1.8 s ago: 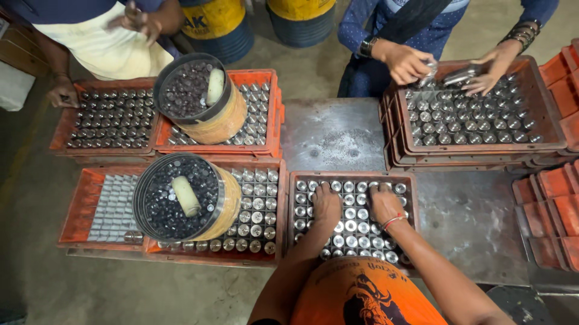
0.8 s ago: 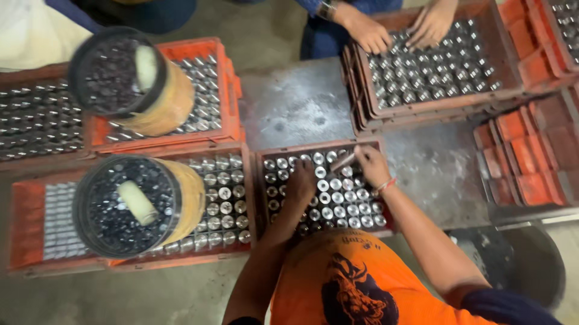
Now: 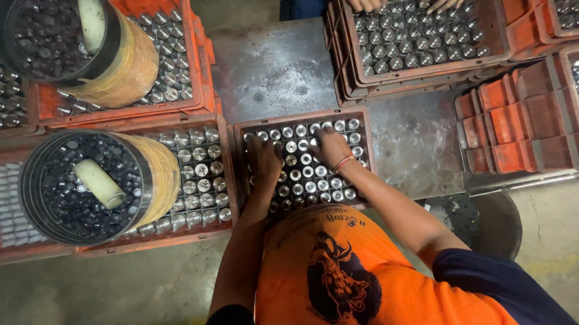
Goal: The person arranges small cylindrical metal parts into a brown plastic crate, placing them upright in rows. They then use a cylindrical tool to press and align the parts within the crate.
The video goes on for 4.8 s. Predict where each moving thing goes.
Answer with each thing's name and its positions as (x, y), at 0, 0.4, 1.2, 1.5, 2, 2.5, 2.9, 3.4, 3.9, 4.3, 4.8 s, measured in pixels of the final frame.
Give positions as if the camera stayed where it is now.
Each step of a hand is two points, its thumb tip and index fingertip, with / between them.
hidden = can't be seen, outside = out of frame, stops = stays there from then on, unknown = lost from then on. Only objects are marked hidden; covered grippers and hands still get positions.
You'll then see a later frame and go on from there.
left hand: (279, 146)/(271, 145) (263, 134)/(266, 136) (278, 140)/(275, 138) (276, 134)/(263, 123) (278, 134)/(271, 131) (243, 127)/(250, 122) (280, 137)/(269, 121) (289, 136)/(280, 132) (282, 129)/(275, 128) (290, 129)/(276, 122) (296, 136)/(290, 128)
right hand: (311, 145)/(320, 135) (310, 130)/(319, 128) (312, 134)/(326, 117) (312, 129)/(320, 119) (319, 127)/(330, 127) (345, 117)/(343, 119) (329, 137)/(343, 121) (339, 128)/(348, 129) (347, 121)/(355, 120) (347, 125)/(357, 117) (353, 126)/(358, 119)

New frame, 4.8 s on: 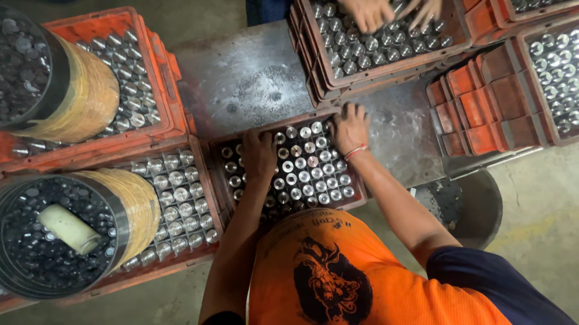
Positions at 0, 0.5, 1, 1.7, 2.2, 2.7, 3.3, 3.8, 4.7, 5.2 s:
steel cylinder part: (331, 127) (332, 124) (344, 121) hidden hidden hidden hidden hidden hidden hidden
steel cylinder part: hidden hidden hidden hidden hidden hidden hidden hidden (336, 134) (345, 141)
left hand: (275, 144)/(268, 137) (282, 136)/(273, 138) (276, 135)/(270, 133) (284, 136)/(280, 133) (239, 145)/(235, 146) (242, 145)/(229, 143) (241, 149)/(233, 144) (245, 149)/(232, 134) (225, 146)/(222, 144) (226, 147)/(221, 138)
right hand: (330, 127)/(335, 119) (331, 126)/(335, 114) (336, 122)/(344, 111) (331, 141)/(335, 126) (344, 135)/(345, 126) (336, 140)/(340, 125) (319, 144)/(326, 137) (329, 132)/(332, 127) (329, 136)/(330, 128) (338, 147)/(347, 131)

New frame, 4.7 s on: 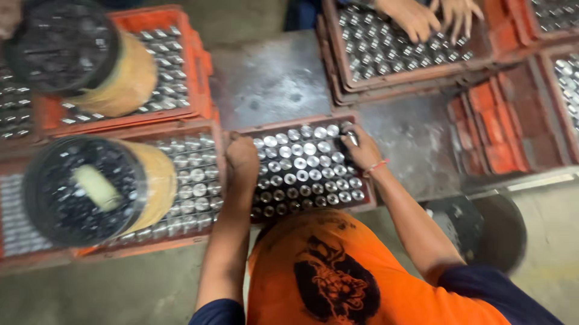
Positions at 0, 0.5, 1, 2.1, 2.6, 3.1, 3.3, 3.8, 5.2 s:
steel cylinder part: hidden hidden hidden hidden hidden (302, 144) (321, 133) (333, 162) hidden
left hand: (244, 140)/(241, 138) (244, 139)/(241, 131) (247, 153)/(251, 153) (249, 143)/(248, 140) (248, 142)/(247, 136) (250, 147)/(247, 143) (262, 152)/(255, 158) (255, 152)/(246, 144) (264, 153)/(264, 147)
right hand: (343, 139)/(346, 131) (351, 148)/(361, 134) (376, 120)/(382, 123) (348, 136)/(348, 133) (310, 148)/(316, 139) (307, 140)/(311, 136) (340, 122)/(324, 126) (328, 140)/(329, 145) (299, 155)/(298, 144)

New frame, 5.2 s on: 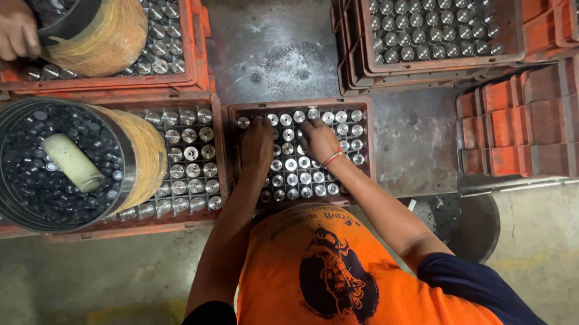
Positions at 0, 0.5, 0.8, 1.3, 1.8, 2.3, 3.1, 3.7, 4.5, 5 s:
left hand: (265, 133)/(265, 126) (252, 133)/(253, 135) (248, 131)/(249, 133) (248, 121)/(246, 119) (253, 139)/(256, 139) (259, 113)/(269, 116) (249, 127)/(250, 123) (257, 143)/(252, 136) (255, 142)/(252, 138) (264, 153)/(252, 144)
right hand: (302, 139)/(302, 126) (300, 151)/(309, 140) (302, 148)/(309, 143) (307, 136)/(312, 134) (299, 156)/(303, 142) (306, 152)/(310, 139) (338, 151)/(346, 144) (394, 136)/(376, 133) (353, 148)/(359, 139) (349, 147)/(353, 138)

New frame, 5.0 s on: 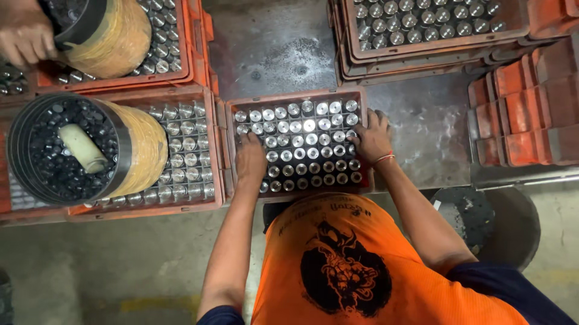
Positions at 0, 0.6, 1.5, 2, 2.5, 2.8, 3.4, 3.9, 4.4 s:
pair of steel cylinder parts: hidden hidden hidden hidden (332, 126) (317, 139) hidden hidden hidden
left hand: (263, 146)/(252, 138) (245, 145)/(242, 141) (248, 150)/(229, 134) (247, 155)/(248, 138) (272, 146)/(266, 140) (236, 133)/(243, 129) (263, 141)/(265, 130) (258, 145)/(271, 131) (276, 162)/(267, 154)
right hand: (348, 139)/(353, 129) (361, 124)/(361, 124) (340, 136)/(346, 133) (307, 145)/(314, 136) (336, 126)/(335, 125) (313, 144)/(318, 131) (311, 146)/(316, 137) (307, 158)/(314, 149) (312, 155)/(316, 150)

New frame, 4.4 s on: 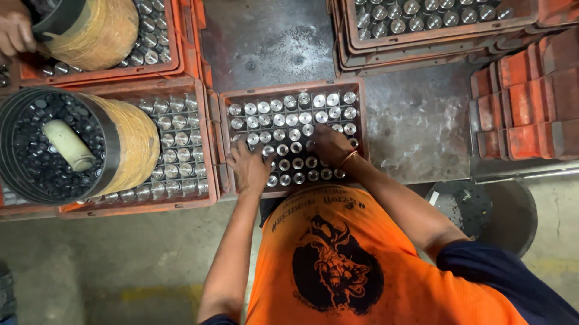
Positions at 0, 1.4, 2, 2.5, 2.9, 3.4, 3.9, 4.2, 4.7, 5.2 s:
pair of steel cylinder parts: hidden hidden (353, 143) (334, 148) hidden hidden hidden hidden hidden hidden
steel cylinder part: hidden hidden hidden hidden hidden (346, 144) (391, 145) (406, 156) hidden hidden
left hand: (273, 156)/(263, 148) (268, 156)/(266, 148) (291, 155)/(278, 144) (273, 140)/(274, 142) (293, 152)/(283, 141) (305, 150)/(292, 139) (304, 154)/(292, 145) (305, 156)/(292, 150) (299, 152)/(292, 145) (300, 149)/(289, 138)
right hand: (309, 148)/(314, 144) (321, 150)/(327, 143) (355, 133)/(352, 131) (324, 147)/(337, 139) (336, 147)/(346, 142) (354, 141)/(359, 138) (384, 145)/(395, 145) (404, 152)/(407, 151) (340, 145)/(349, 138) (352, 145)/(360, 134)

